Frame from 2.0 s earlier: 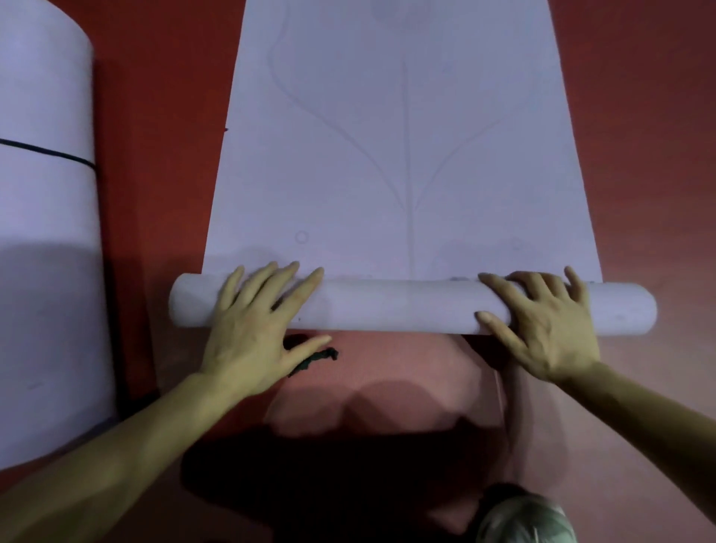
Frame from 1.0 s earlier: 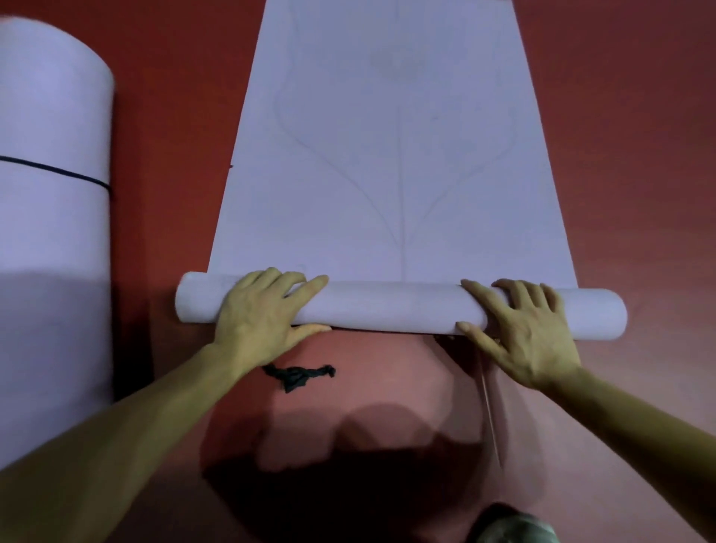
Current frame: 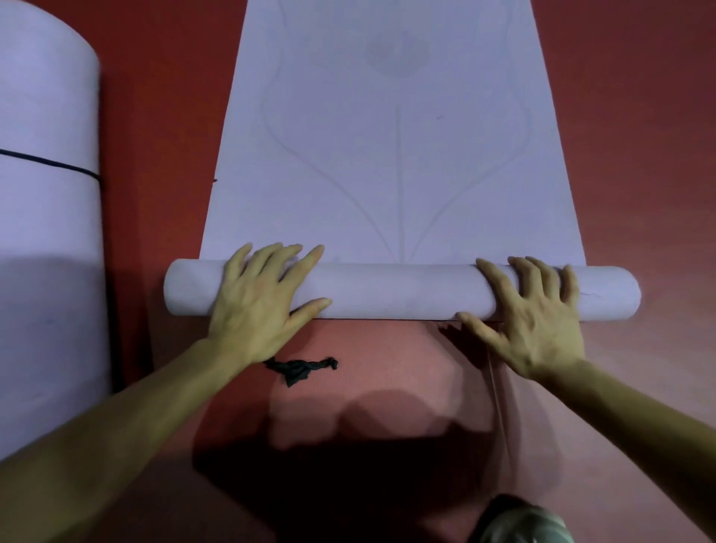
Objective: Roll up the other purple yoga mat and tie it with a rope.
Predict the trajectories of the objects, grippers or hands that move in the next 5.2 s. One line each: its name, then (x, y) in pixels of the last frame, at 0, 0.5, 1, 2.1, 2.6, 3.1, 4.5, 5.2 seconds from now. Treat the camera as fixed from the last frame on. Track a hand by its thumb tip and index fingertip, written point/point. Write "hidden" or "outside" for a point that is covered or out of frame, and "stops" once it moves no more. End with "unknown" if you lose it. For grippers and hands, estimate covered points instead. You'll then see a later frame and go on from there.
purple yoga mat with scuff marks: (399, 174) (394, 160) (392, 195) (389, 169) (387, 182) (383, 157) (388, 163) (388, 156)
left hand: (322, 292)/(311, 248) (323, 303)/(311, 249) (317, 360)/(307, 304) (335, 308)/(317, 248) (333, 357)/(322, 290) (337, 284)/(321, 237) (332, 319)/(318, 249) (307, 315)/(310, 245)
right hand: (465, 311)/(487, 265) (468, 295)/(481, 257) (476, 337)/(481, 300) (454, 304)/(475, 252) (457, 333)/(472, 280) (456, 300)/(472, 248) (455, 315)/(475, 260) (454, 310)/(471, 251)

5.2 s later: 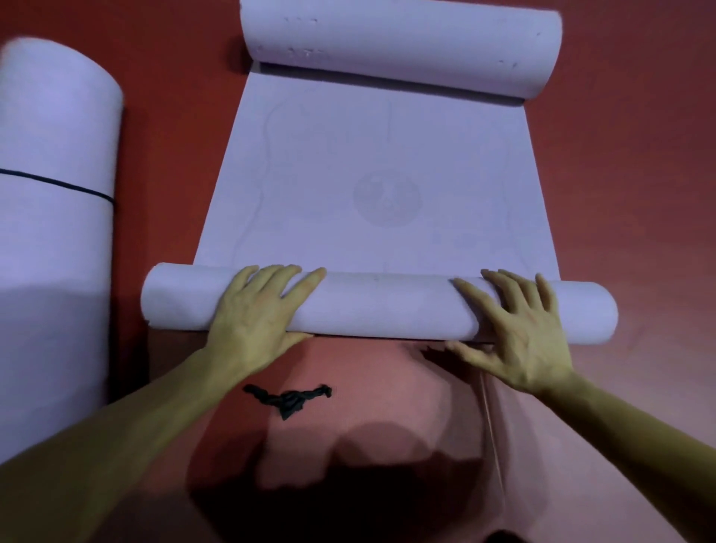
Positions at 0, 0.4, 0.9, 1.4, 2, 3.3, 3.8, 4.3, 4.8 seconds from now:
purple yoga mat with scuff marks: (387, 190) (377, 217) (377, 199) (377, 191) (373, 212) (369, 235) (368, 212) (368, 208) (369, 250)
left hand: (305, 338)/(311, 271) (297, 381)/(307, 305) (332, 323)/(324, 270) (325, 327)/(317, 255) (324, 355)/(310, 290) (308, 372)/(301, 295) (335, 320)/(316, 251) (313, 330)/(313, 249) (313, 374)/(315, 284)
right hand: (447, 337)/(464, 280) (442, 363)/(460, 308) (430, 352)/(450, 285) (432, 299)/(445, 246) (426, 350)/(449, 282) (424, 371)/(444, 301) (419, 329)/(434, 269) (413, 314)/(430, 249) (422, 358)/(448, 294)

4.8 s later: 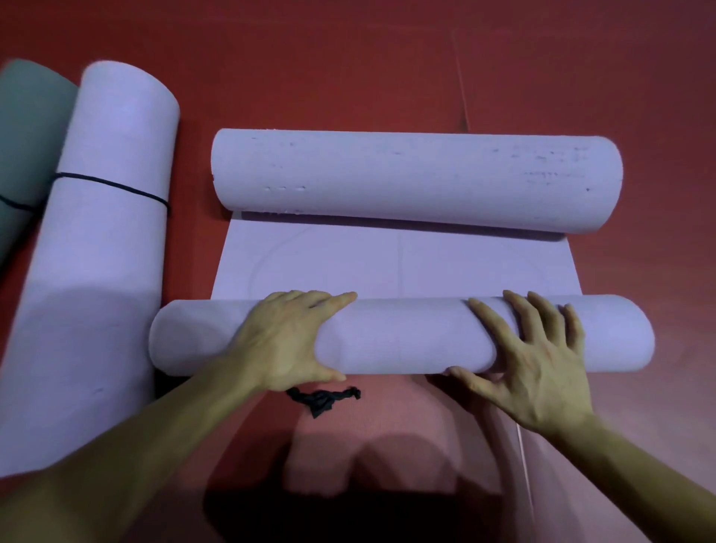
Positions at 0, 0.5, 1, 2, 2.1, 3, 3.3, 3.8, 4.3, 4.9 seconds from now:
purple yoga mat with scuff marks: (403, 257) (402, 242) (397, 234) (390, 262) (387, 259) (395, 232) (395, 261) (393, 269) (393, 258) (396, 258)
left hand: (345, 375)/(350, 288) (367, 346)/(353, 272) (341, 343)/(345, 261) (352, 339)/(346, 275) (354, 328)/(345, 265) (347, 312)/(344, 233) (339, 340)/(339, 263) (363, 356)/(350, 268) (351, 274)/(337, 237) (343, 330)/(339, 248)
right hand: (453, 366)/(481, 304) (460, 322)/(481, 268) (459, 305)/(475, 255) (453, 301)/(464, 265) (454, 287)/(466, 254) (444, 285)/(459, 232) (436, 324)/(459, 265) (438, 289)/(450, 246) (427, 282)/(442, 245) (431, 307)/(452, 255)

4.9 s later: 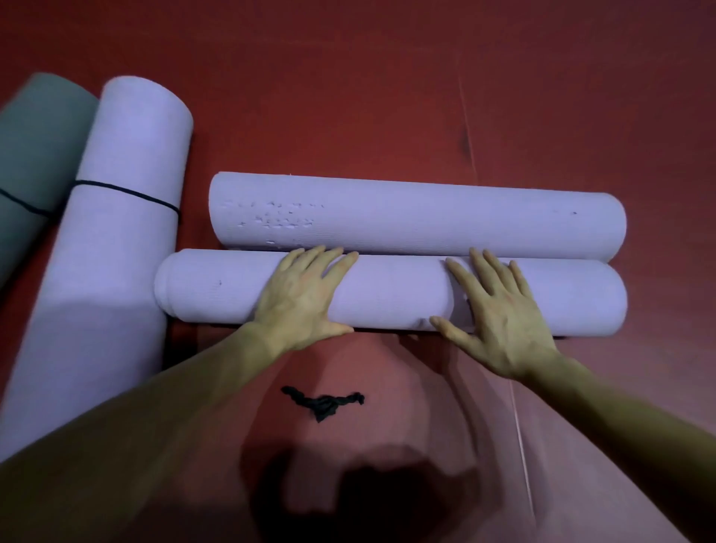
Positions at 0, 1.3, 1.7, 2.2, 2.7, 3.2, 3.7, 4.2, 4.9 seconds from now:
purple yoga mat with scuff marks: (401, 266) (399, 272) (401, 268) (394, 271) (397, 297) (404, 280) (405, 261) (405, 251) (410, 297)
left hand: (348, 336)/(346, 256) (368, 327)/(354, 250) (359, 329)/(360, 239) (351, 338)/(355, 258) (361, 366)/(363, 283) (377, 295)/(365, 245) (375, 268)/(362, 216) (366, 304)/(362, 220) (380, 329)/(374, 259)
right hand: (435, 314)/(454, 265) (428, 281)/(435, 254) (420, 300)/(440, 262) (420, 317)/(443, 264) (424, 326)/(445, 291) (424, 307)/(440, 264) (426, 295)/(440, 236) (420, 284)/(439, 226) (426, 289)/(433, 243)

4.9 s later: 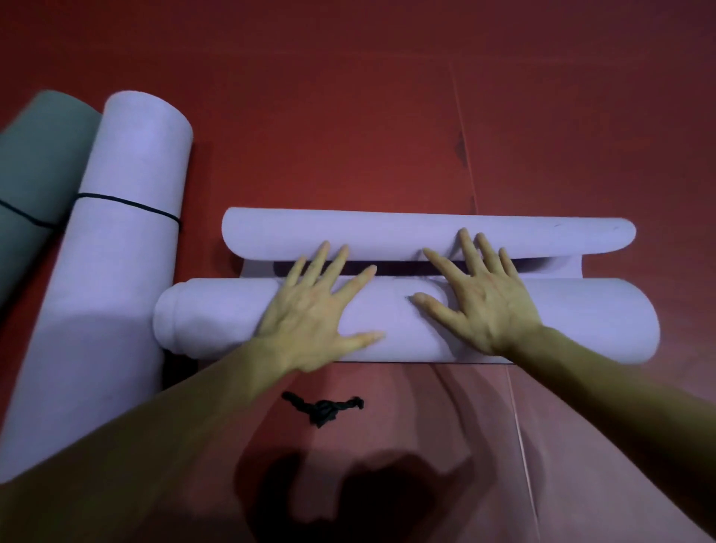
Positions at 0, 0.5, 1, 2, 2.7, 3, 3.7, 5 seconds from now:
purple yoga mat with scuff marks: (406, 301) (406, 277) (403, 261) (404, 294) (425, 260) (420, 251) outside hidden
black elastic rope: (322, 411) (322, 411) (322, 411) (322, 411) (329, 421) (248, 289) hidden hidden
left hand: (377, 334)/(370, 264) (373, 306)/(360, 243) (384, 302)/(371, 229) (390, 338)/(389, 265) (326, 428)/(323, 408) (265, 293)/(260, 287) unknown
right hand: (421, 293)/(428, 248) (420, 271)/(431, 229) (418, 275)/(432, 223) (419, 296)/(431, 248) (390, 318)/(390, 230) (390, 296)/(389, 215) outside unknown

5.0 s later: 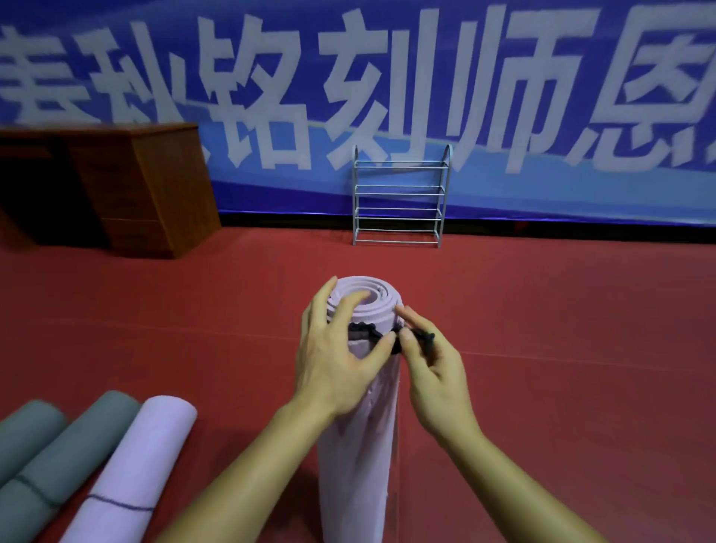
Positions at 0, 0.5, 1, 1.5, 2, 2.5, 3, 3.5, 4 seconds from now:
purple yoga mat with scuff marks: (359, 420) (359, 444) (359, 448) (357, 450) (356, 448) (358, 445) (356, 420) (358, 424) (327, 443)
black elastic rope: (386, 337) (404, 335) (397, 347) (390, 359) (371, 376) (364, 396) (358, 419) (358, 482) (321, 418)
left hand: (390, 335)/(371, 297) (392, 343)/(364, 307) (379, 336)/(381, 332) (389, 360)/(379, 354) (302, 370)/(311, 352) (304, 316)/(324, 332) (311, 367)/(314, 363) (356, 480)/(335, 424) (314, 394)/(301, 393)
right hand: (403, 330)/(398, 307) (398, 338)/(403, 328) (397, 341)/(385, 339) (382, 339)/(373, 335) (442, 344)/(438, 349) (405, 328)/(401, 332) (412, 362)/(404, 365) (361, 479)/(376, 408) (318, 387)/(333, 405)

